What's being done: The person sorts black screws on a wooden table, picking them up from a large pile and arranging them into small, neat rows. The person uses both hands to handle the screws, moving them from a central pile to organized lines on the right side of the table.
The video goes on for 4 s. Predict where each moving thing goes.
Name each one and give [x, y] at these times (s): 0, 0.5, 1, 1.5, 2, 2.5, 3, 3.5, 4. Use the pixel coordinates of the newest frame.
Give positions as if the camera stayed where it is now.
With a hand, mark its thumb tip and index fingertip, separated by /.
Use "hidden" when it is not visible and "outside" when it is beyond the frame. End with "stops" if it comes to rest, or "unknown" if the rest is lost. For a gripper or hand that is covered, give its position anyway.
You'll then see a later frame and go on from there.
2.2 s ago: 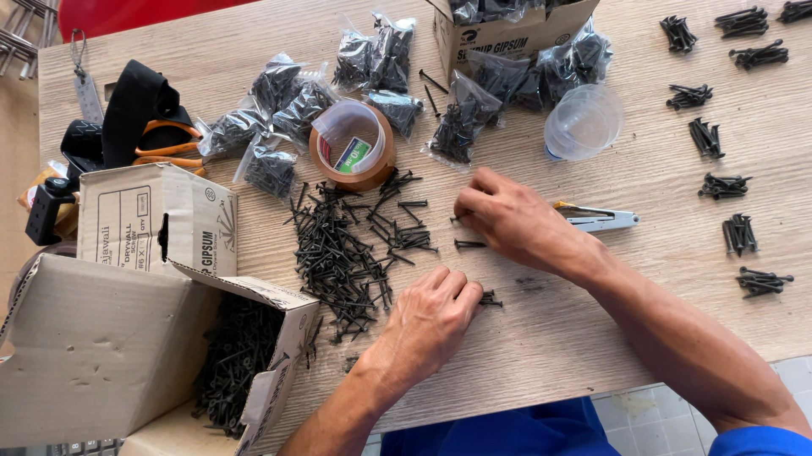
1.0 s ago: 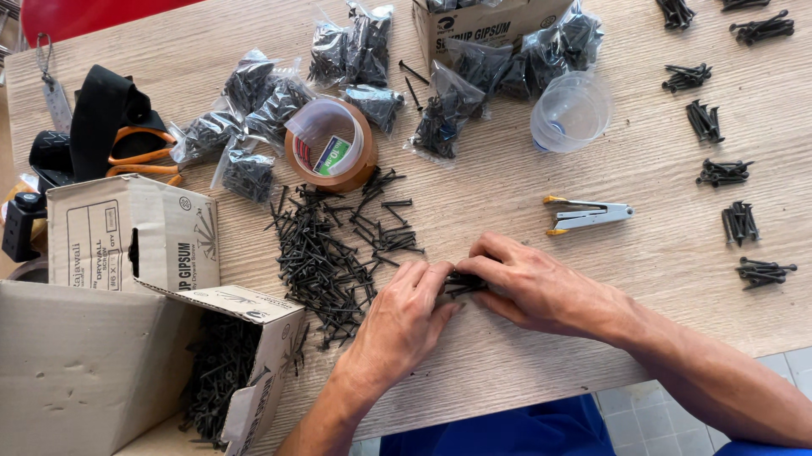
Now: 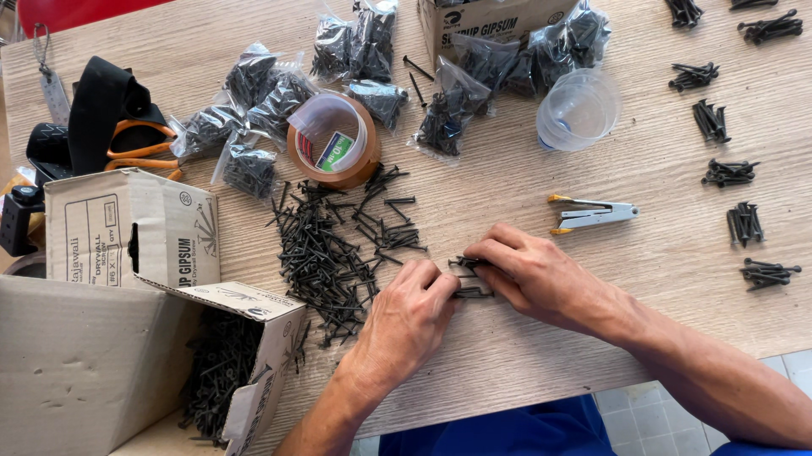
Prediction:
small bundle of black screws: [467, 277] [469, 280] [473, 282] [475, 289] [473, 293] [473, 305] [473, 303] [472, 291] [472, 292]
left hand: [457, 300]/[450, 290] [459, 302]/[448, 300] [456, 298]/[448, 309] [461, 307]/[446, 323] [459, 308]/[449, 320] [462, 326]/[459, 304] [461, 329]/[449, 313] [461, 324]/[451, 317] [463, 323]/[452, 319]
right hand: [481, 269]/[464, 256] [481, 266]/[466, 255] [477, 274]/[466, 255] [475, 273]/[466, 256] [485, 294]/[484, 288] [486, 303]/[502, 303] [489, 302]/[499, 299] stops

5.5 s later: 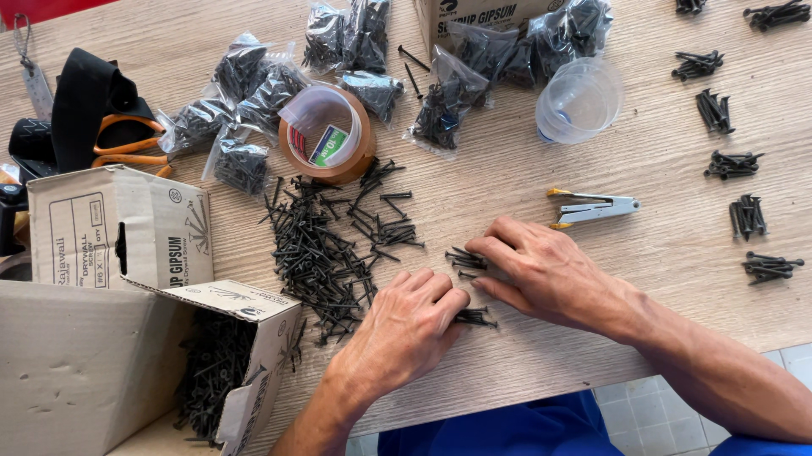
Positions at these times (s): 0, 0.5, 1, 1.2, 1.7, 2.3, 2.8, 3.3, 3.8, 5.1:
small bundle of black screws: [469, 285] [469, 282] [469, 282] [470, 282] [468, 285] [469, 293] [462, 306] [469, 305] [639, 249] [627, 72]
left hand: [461, 328]/[449, 313] [462, 329]/[450, 315] [461, 329]/[451, 315] [462, 327]/[452, 314] [454, 323]/[452, 309] [458, 332]/[462, 279] [456, 315]/[444, 308] [472, 311]/[464, 301] [601, 332]/[600, 297] [575, 283]/[566, 248]
right hand: [478, 283]/[470, 250] [483, 261]/[470, 248] [473, 279]/[470, 248] [473, 277]/[469, 251] [476, 272]/[475, 260] [473, 286]/[474, 272] [468, 314]/[476, 305] [486, 312]/[489, 312] [640, 269]/[647, 247] [601, 93]/[640, 59]

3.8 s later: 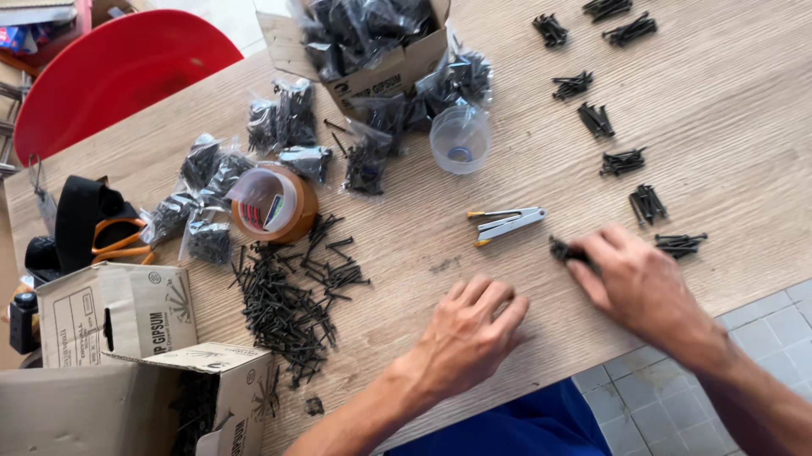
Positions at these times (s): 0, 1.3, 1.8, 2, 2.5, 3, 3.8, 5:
small bundle of black screws: [567, 252] [517, 105] stops
small bundle of black screws: hidden hidden hidden hidden [348, 272] [390, 288] [411, 285] [408, 296]
left hand: [531, 335]/[520, 304] [496, 294]/[481, 265] [445, 304]/[428, 275] [384, 275]/[371, 259] [281, 268]/[279, 257] [382, 301]/[382, 290] [393, 299]/[390, 291] [426, 340]/[424, 346]
right hand: [569, 270]/[573, 249] [501, 125]/[527, 92] [525, 87]/[542, 56] [503, 159]/[495, 153] [353, 289]/[343, 286] [409, 295]/[406, 294] [443, 291]/[435, 277] [419, 291]/[427, 288]

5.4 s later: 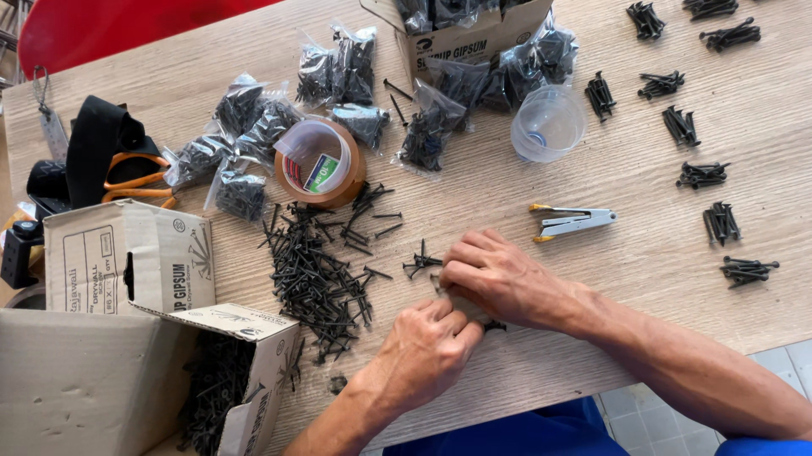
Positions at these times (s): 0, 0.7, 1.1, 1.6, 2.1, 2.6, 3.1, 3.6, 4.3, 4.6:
small bundle of black screws: [444, 284] [465, 291] [468, 297] [475, 304] [474, 302] [470, 307] [458, 291] [456, 290] [449, 291] [447, 296]
left hand: [466, 334]/[467, 340] [469, 319]/[448, 313] [452, 317]/[452, 314] [463, 311]/[456, 313] [444, 307]/[445, 300] [470, 319]/[458, 303] [459, 316]/[459, 319] [449, 303]/[442, 316] [448, 304]/[436, 289] [443, 313]/[440, 269]
right hand: [445, 289]/[447, 284] [469, 286]/[459, 273] [492, 318]/[461, 286] [473, 315]/[465, 302] [492, 316]/[475, 292] [481, 323]/[481, 296] [427, 271]/[418, 249] [454, 275]/[458, 268] [458, 303]/[444, 283] [457, 302]/[447, 286]

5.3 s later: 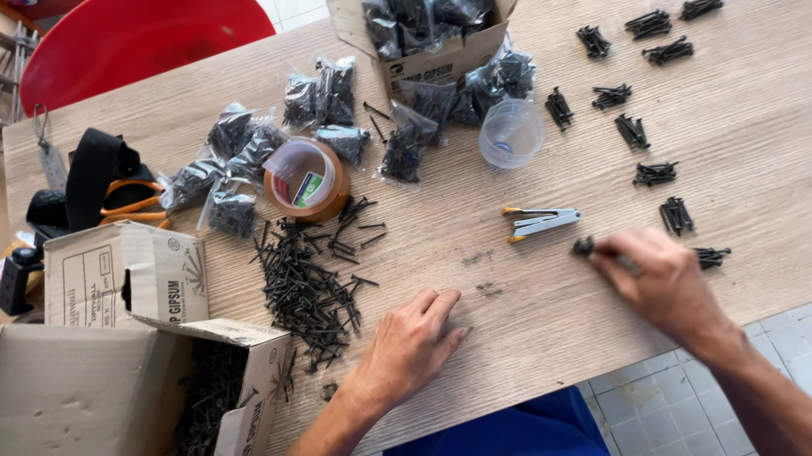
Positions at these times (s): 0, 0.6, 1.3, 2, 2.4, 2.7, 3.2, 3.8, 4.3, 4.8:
small bundle of black screws: [589, 248] [572, 152] stops
gray stapler with yellow tips: [543, 222] [553, 217] [523, 232] [447, 181] stops
large pile of loose black screws: [304, 286] [304, 286] [304, 286] [313, 284] [319, 293] [330, 275] [375, 262] [374, 262] [375, 251] [375, 255]
left hand: [463, 330]/[457, 297] [562, 247]/[553, 215] [509, 237]/[522, 223] [303, 234]/[296, 219] [310, 255]/[291, 238] [348, 260]/[284, 248] [435, 302]/[370, 221] [400, 282]/[379, 229] [378, 267]/[373, 246] [380, 269]/[370, 243]
right hand: [596, 265]/[598, 253] [578, 162]/[575, 149] [549, 211]/[551, 196] [393, 239]/[380, 236] [376, 255]/[372, 257] [405, 264]/[386, 255] [380, 309]/[358, 249] [404, 306]/[381, 260] [422, 265]/[404, 266] [433, 271]/[416, 261]

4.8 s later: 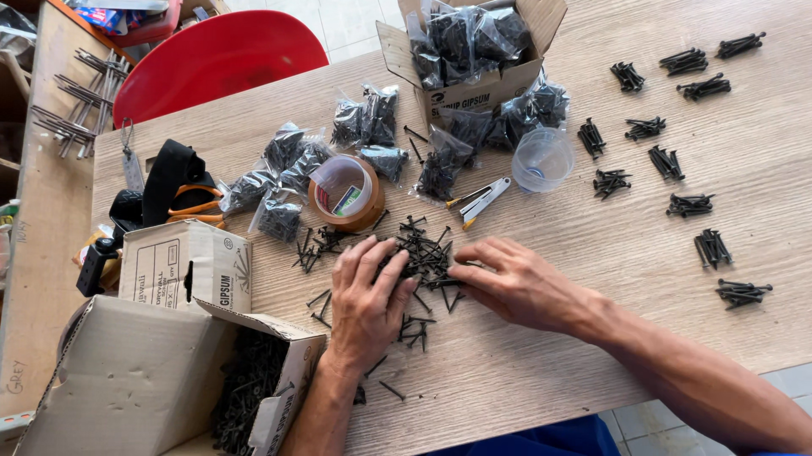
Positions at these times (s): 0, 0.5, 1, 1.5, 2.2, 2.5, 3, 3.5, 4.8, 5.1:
large pile of loose black screws: [410, 263] [407, 270] [402, 271] [390, 269] stops
small bunch of black screws: hidden hidden [477, 280] [487, 281] [486, 291] [478, 305] [483, 322] [480, 322] [498, 328] [496, 330]
left hand: [414, 277]/[406, 252] [422, 285]/[406, 248] [427, 289]/[423, 272] [470, 308]/[446, 299] [462, 304]/[466, 307] [460, 313]/[459, 315] [447, 307]/[452, 310] [491, 327]/[469, 314] [479, 335]/[490, 321] [475, 334]/[488, 322]
right hand: [464, 284]/[449, 273] [471, 292]/[459, 275] [491, 286]/[489, 279] [500, 287]/[503, 283] [505, 283]/[504, 285] [489, 306]/[495, 303] [489, 318]/[501, 316] [488, 323]/[499, 315] [471, 267]/[476, 265] [508, 256]/[516, 248]

